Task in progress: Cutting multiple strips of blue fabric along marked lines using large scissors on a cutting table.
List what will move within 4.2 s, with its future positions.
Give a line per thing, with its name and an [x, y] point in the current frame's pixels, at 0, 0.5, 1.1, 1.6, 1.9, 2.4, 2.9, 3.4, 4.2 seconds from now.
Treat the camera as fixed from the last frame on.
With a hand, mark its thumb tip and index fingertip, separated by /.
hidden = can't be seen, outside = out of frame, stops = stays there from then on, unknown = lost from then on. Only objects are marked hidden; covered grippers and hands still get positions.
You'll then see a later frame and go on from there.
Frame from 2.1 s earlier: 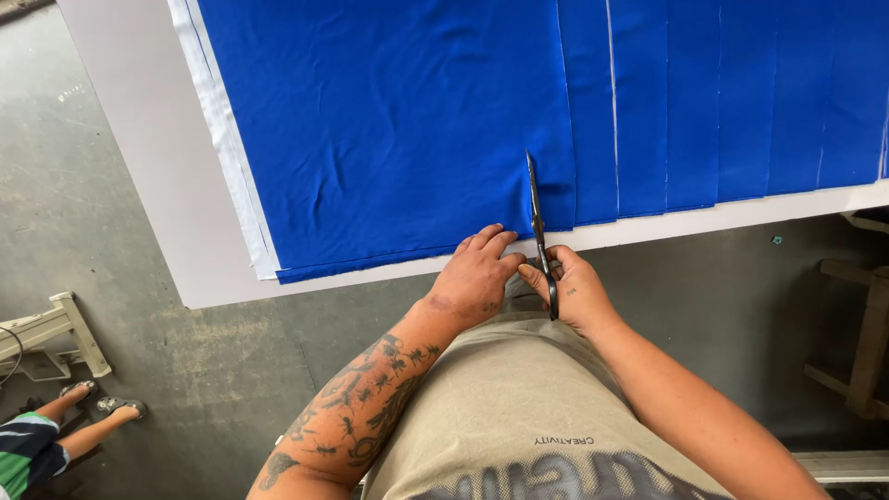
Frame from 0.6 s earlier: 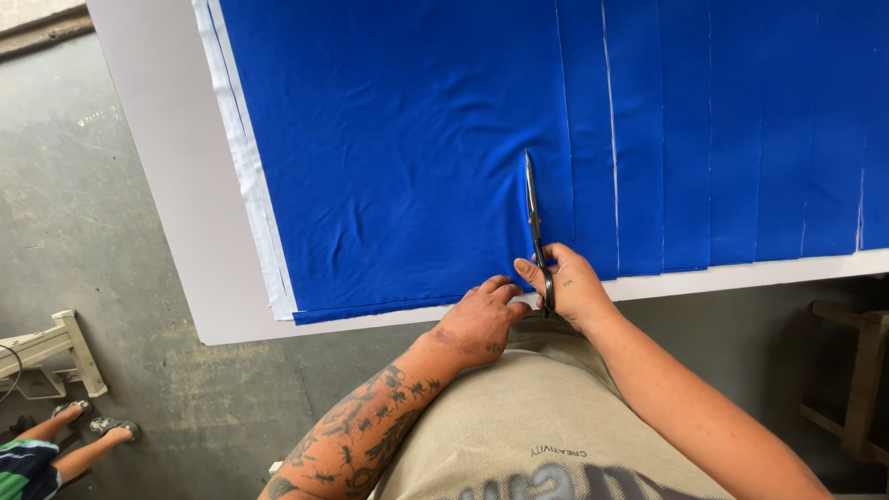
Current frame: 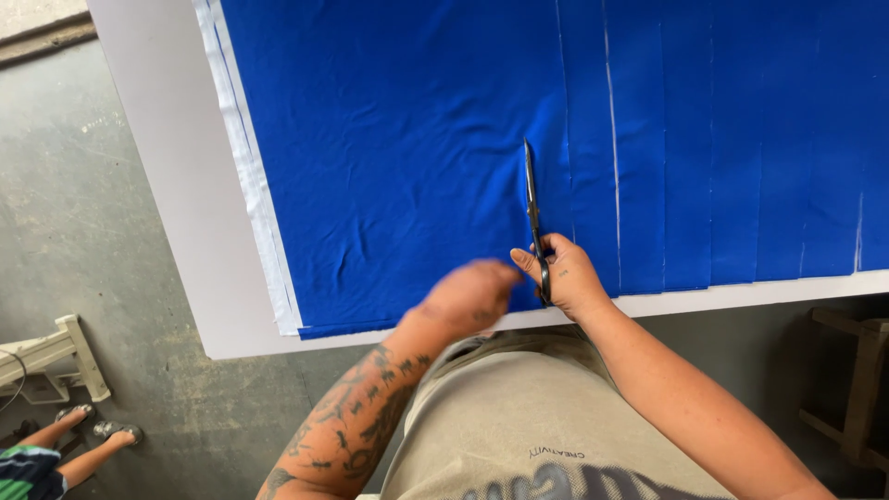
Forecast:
large black-handled scissors: [535, 219] [532, 188] [528, 156] [526, 135] [526, 124] [518, 83] [517, 63] [513, 45] outside
left hand: [505, 295]/[512, 288] [425, 114]/[416, 80] [431, 106]/[414, 78] [429, 111]/[414, 81] stops
right hand: [509, 251]/[528, 254] [506, 221]/[528, 227] [502, 185]/[526, 195] [498, 164]/[525, 175] [499, 154]/[521, 165] [488, 110]/[517, 128] [484, 84]/[512, 109] [485, 68]/[510, 93] outside/[501, 23]

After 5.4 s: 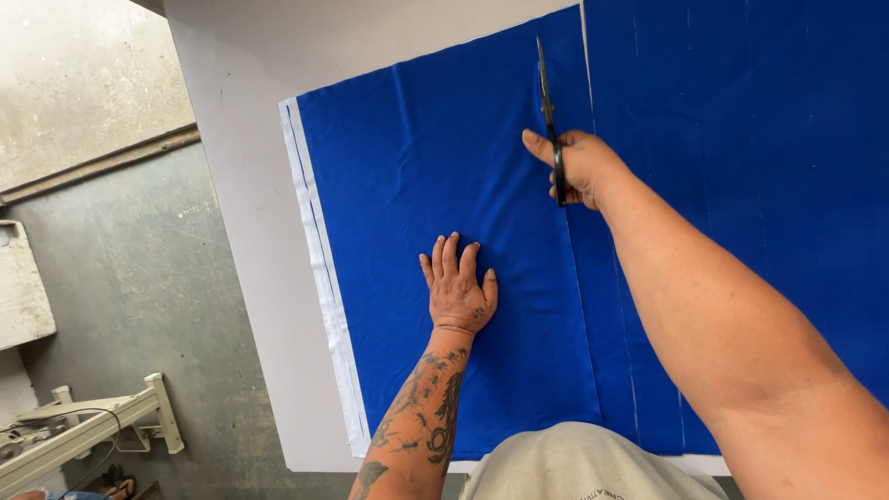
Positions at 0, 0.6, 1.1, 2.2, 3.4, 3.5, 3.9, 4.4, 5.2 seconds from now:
large black-handled scissors: [549, 117] [545, 95] [545, 73] outside [574, 489] [575, 488] [578, 488] [572, 470] [568, 444]
left hand: [487, 272]/[476, 246] [486, 271]/[476, 246] [490, 269]/[477, 245] [541, 467]/[535, 442] [544, 467]/[560, 434] [543, 467]/[559, 434] [544, 466]/[560, 435] [541, 468]/[556, 451] [535, 478]/[549, 468]
right hand: [522, 130]/[547, 155] [517, 109]/[544, 132] [514, 108]/[536, 119] outside outside outside outside outside/[568, 481] [542, 476]/[561, 462]

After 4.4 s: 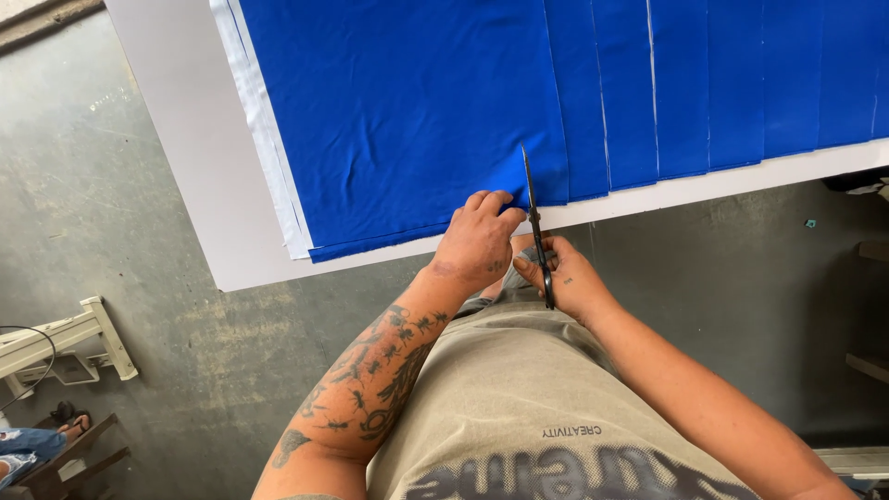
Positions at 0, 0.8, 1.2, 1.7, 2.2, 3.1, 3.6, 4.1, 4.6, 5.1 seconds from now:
large black-handled scissors: [536, 226] [531, 195] [526, 172] [522, 159] [519, 132] [504, 61] [502, 45] [498, 19] outside outside
left hand: [503, 236]/[519, 219] [496, 249]/[512, 243] [497, 252]/[513, 250] [496, 252]/[511, 252] [494, 244]/[513, 243] [387, 7]/outside outside stops
right hand: [509, 259]/[533, 251] [503, 227]/[524, 228] [497, 202]/[522, 207] [494, 191]/[514, 197] [492, 160]/[514, 173] [473, 86]/[502, 108] [474, 77]/[501, 95] [469, 53]/[497, 69] [461, 1]/[490, 27] outside

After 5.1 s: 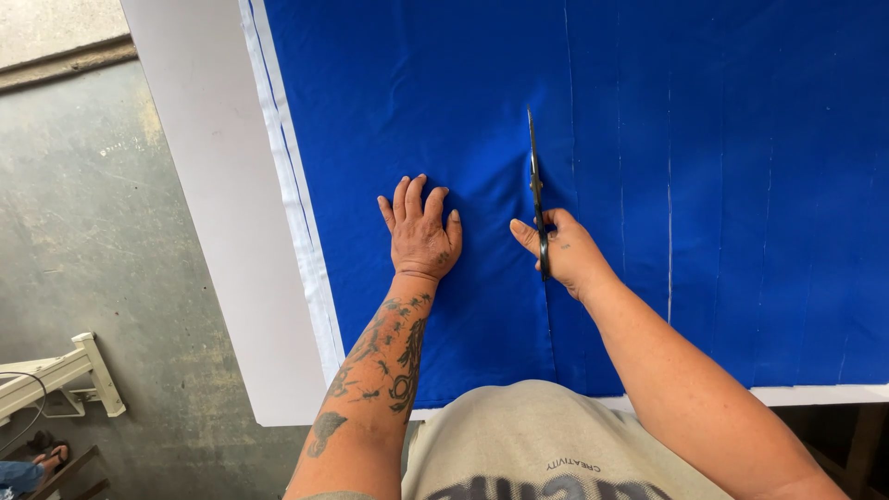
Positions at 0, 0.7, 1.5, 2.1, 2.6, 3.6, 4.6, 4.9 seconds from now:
large black-handled scissors: [536, 192] [532, 152] [528, 120] [525, 81] [521, 38] [521, 19] [572, 355] [584, 435]
left hand: [452, 212]/[444, 191] [452, 211]/[444, 192] [450, 213]/[443, 193] [450, 212]/[443, 193] [451, 212]/[444, 194] [454, 212]/[445, 191] [451, 220]/[441, 190] [483, 355]/[481, 330]
right hand: [508, 220]/[532, 227] [503, 174]/[525, 190] [503, 145]/[523, 161] [501, 104]/[519, 122] [494, 53]/[520, 86] [491, 34]/[522, 60] unknown

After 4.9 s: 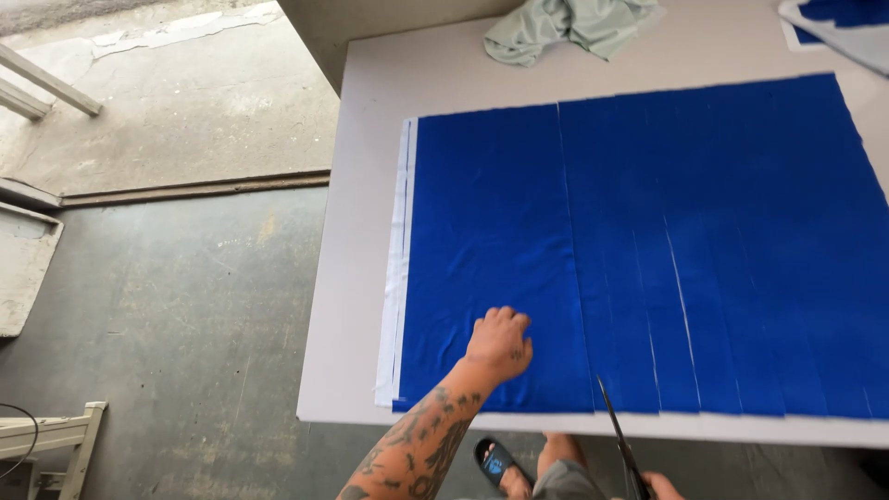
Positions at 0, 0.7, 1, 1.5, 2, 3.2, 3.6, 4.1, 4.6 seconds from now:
large black-handled scissors: [624, 447] outside outside outside [564, 470] [565, 454] [563, 430] [562, 422] [557, 396]
left hand: [528, 338]/[526, 323] [520, 428]/[527, 402] [517, 428]/[525, 400] [522, 425]/[527, 399] [531, 424]/[549, 399] [530, 426]/[553, 405] [529, 428]/[547, 409] [526, 432]/[541, 419] [525, 434]/[538, 425]
right hand: [603, 482]/[623, 465] outside outside outside outside/[564, 497] [546, 480]/[563, 482] [541, 454]/[560, 457] [538, 446]/[554, 452] [535, 419]/[551, 427]

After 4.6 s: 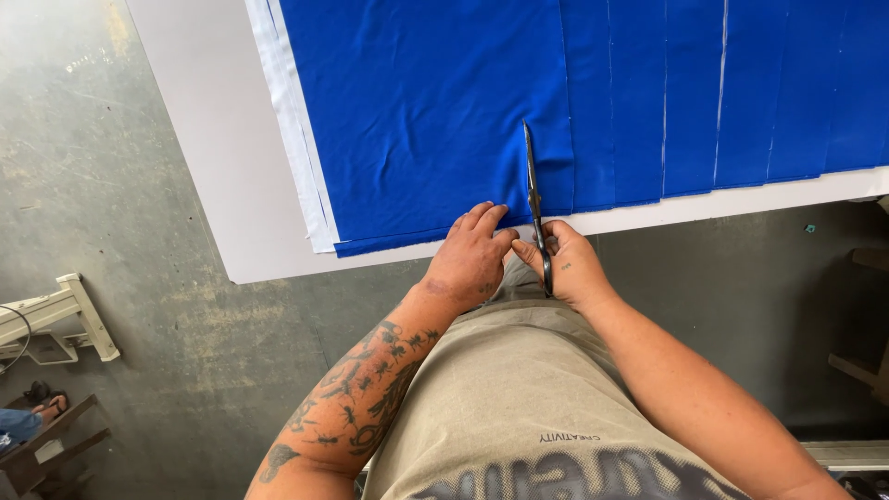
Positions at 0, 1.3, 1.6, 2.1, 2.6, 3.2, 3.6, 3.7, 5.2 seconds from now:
large black-handled scissors: [535, 207] [527, 134] [524, 113] [520, 89] [515, 53] [510, 12] outside outside outside
left hand: [499, 253]/[513, 239] [498, 251]/[512, 235] [420, 90]/[426, 57] outside outside stops
right hand: [508, 241]/[529, 241] [499, 167]/[522, 176] [491, 146]/[520, 160] [495, 127]/[516, 138] [484, 84]/[511, 105] [479, 41]/[509, 67] [476, 28]/[507, 56] outside/[507, 32] outside

